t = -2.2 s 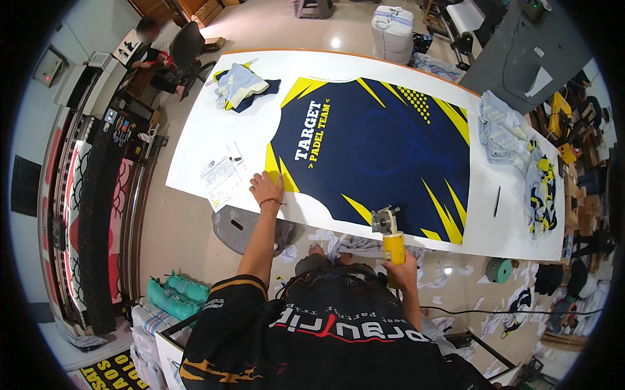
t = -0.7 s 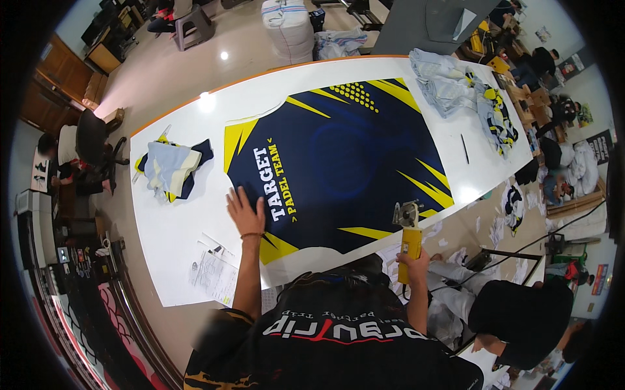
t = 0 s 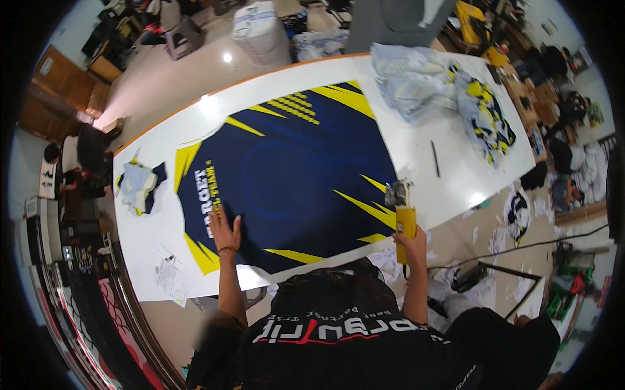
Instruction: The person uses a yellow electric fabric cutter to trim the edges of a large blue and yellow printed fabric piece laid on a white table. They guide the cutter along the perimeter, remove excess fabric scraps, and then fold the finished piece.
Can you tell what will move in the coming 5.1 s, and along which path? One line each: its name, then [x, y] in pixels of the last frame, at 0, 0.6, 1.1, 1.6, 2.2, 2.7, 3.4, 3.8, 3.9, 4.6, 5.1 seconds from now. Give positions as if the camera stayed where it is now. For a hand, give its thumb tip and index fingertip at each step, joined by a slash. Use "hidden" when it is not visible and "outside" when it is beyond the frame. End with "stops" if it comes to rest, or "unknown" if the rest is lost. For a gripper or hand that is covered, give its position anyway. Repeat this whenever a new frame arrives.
yellow electric fabric cutter: [404, 216] [421, 189] [426, 182] [407, 201] [355, 249] [365, 288] [412, 275] [419, 270] [421, 270] [422, 271] [407, 258]
left hand: [235, 217]/[217, 206] [246, 240]/[225, 234] [236, 268]/[218, 273] [237, 273]/[221, 273] [244, 244]/[236, 240] [299, 236]/[297, 227] [375, 193]/[375, 184] [373, 149]/[370, 142] [373, 143]/[369, 135] [377, 126]/[358, 111] [227, 223]/[207, 222]
right hand: [396, 237]/[401, 228] [417, 204]/[419, 200] [421, 192]/[422, 188] [403, 215]/[404, 210] [348, 268]/[353, 259] [349, 304]/[359, 296] [399, 290]/[406, 281] [409, 285]/[415, 276] [411, 285]/[416, 276] [414, 285]/[418, 275] [400, 276]/[404, 264]

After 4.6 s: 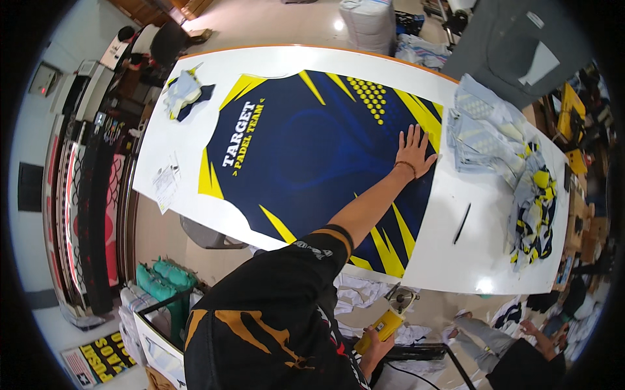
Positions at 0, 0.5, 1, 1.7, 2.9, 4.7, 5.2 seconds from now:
yellow electric fabric cutter: [389, 321] [383, 299] [337, 275] [267, 268] [278, 273] [220, 233] [217, 225]
left hand: [433, 157]/[423, 133] [246, 165]/[229, 154] [235, 181]/[221, 164] [229, 176]/[225, 167] [244, 137]/[237, 120] [194, 258]/[195, 256] [197, 257]/[199, 256]
right hand: [371, 329]/[382, 322] [364, 312]/[376, 303] [318, 290]/[333, 283] [250, 283]/[265, 279] [259, 288]/[278, 284] [211, 248]/[228, 240] [208, 240]/[226, 233]

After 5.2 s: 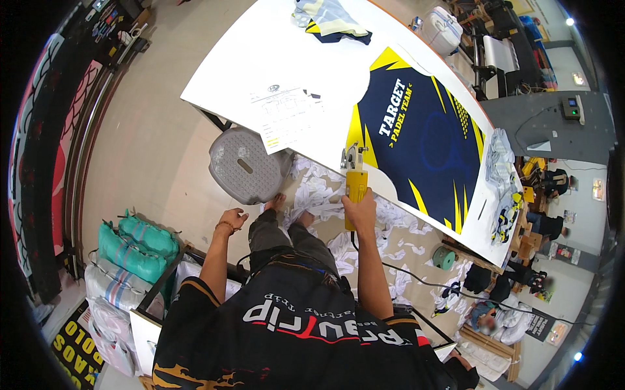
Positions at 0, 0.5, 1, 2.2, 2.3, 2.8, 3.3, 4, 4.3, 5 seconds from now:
yellow electric fabric cutter: [355, 181] [357, 174] [359, 165] [362, 146] [362, 144] [363, 137] [365, 130] [384, 187] [402, 217] [412, 202]
left hand: [248, 215]/[242, 212] [247, 212]/[241, 210] [248, 211]/[241, 208] [248, 210]/[242, 207] [248, 210]/[242, 207] [249, 209]/[243, 208] [249, 207]/[242, 205] [283, 199]/[278, 199] [340, 159]/[340, 149] [328, 172]/[325, 161]
right hand: [345, 197]/[361, 191] [346, 190]/[362, 187] [347, 182]/[363, 179] [351, 162]/[367, 159] [351, 160]/[367, 157] [353, 153]/[368, 151] [354, 145]/[369, 144] [371, 204]/[379, 196] [390, 231]/[396, 225] [405, 219]/[407, 211]

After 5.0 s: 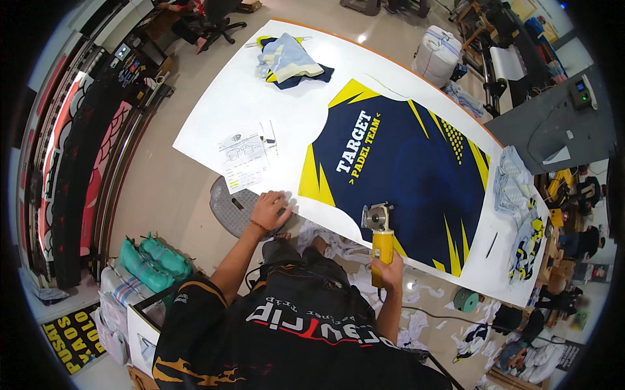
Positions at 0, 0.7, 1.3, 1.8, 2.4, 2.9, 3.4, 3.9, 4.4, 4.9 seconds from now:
yellow electric fabric cutter: [382, 241] [418, 130] [385, 70] [383, 68] [487, 165] [492, 225] [482, 170] [469, 154] [464, 146] [461, 144]
large navy and yellow TARGET jersey panel: [402, 175] [402, 175] [402, 175] [402, 175] [403, 167] [410, 192] [405, 222] [416, 217] stops
left hand: [290, 210]/[288, 200] [280, 230]/[277, 230] [280, 312]/[277, 312] [300, 202]/[296, 192] [424, 167]/[416, 140] [439, 206]/[438, 178] [441, 255]/[447, 236] [399, 215]/[398, 203] [318, 264]/[312, 260] [319, 284]/[313, 283]
right hand: [371, 259]/[377, 251] [426, 151]/[428, 131] [402, 70]/[389, 61] [401, 70]/[388, 61] [491, 184]/[493, 167] [494, 240]/[495, 226] [491, 185]/[489, 169] [481, 161]/[474, 148] [477, 152]/[470, 142] [473, 149]/[466, 140]

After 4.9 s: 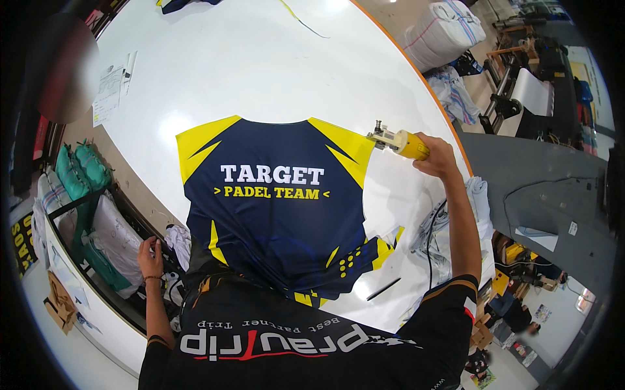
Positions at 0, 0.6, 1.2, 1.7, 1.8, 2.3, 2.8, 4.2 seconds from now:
yellow electric fabric cutter: [402, 143] [389, 135] [374, 126] [359, 119] [356, 118] [357, 91] [423, 166] [400, 311]
large navy and yellow TARGET jersey panel: [278, 214] [278, 214] [278, 214] [278, 214] [278, 214] [278, 214] [290, 212] [278, 195]
left hand: [156, 242]/[153, 238] [161, 240]/[158, 237] [163, 242]/[161, 239] [165, 244]/[162, 241] [165, 245]/[162, 242] [173, 212]/[169, 205] [320, 159]/[329, 134] [225, 65]/[213, 55]
right hand: [419, 160]/[414, 142] [407, 153]/[402, 133] [394, 143]/[389, 124] [381, 135]/[375, 116] [378, 133]/[373, 114] [373, 119]/[377, 104] [411, 178]/[414, 172] [382, 249]/[396, 245]

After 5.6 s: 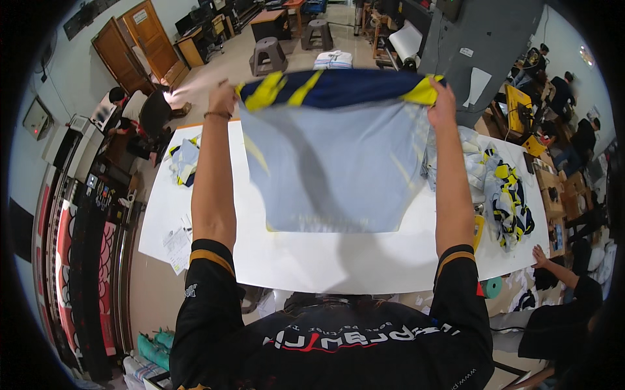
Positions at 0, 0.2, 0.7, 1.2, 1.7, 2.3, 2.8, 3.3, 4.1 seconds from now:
large navy and yellow TARGET jersey panel: [334, 146] [354, 84] [344, 178] [345, 195] [333, 208] [317, 191] stops
bundle of small navy, yellow and pale blue fabric pieces: [184, 161] [184, 161] [184, 161] [184, 161] [184, 161] [194, 157] [171, 157] [178, 155] [176, 93]
left hand: [226, 83]/[224, 76] [222, 50]/[218, 38] [256, 202]/[255, 194] [269, 246]/[261, 247] [265, 268]/[260, 269] [215, 175]/[207, 162] [153, 160]/[153, 155] [171, 181]/[171, 172] [206, 104]/[197, 88]
right hand: [430, 76]/[431, 73] [484, 75]/[483, 69] [419, 227]/[420, 224] [411, 252]/[411, 255] [419, 274]/[420, 272] [358, 267]/[364, 262] [244, 199]/[248, 195] [224, 157]/[221, 151] [179, 52]/[179, 49]

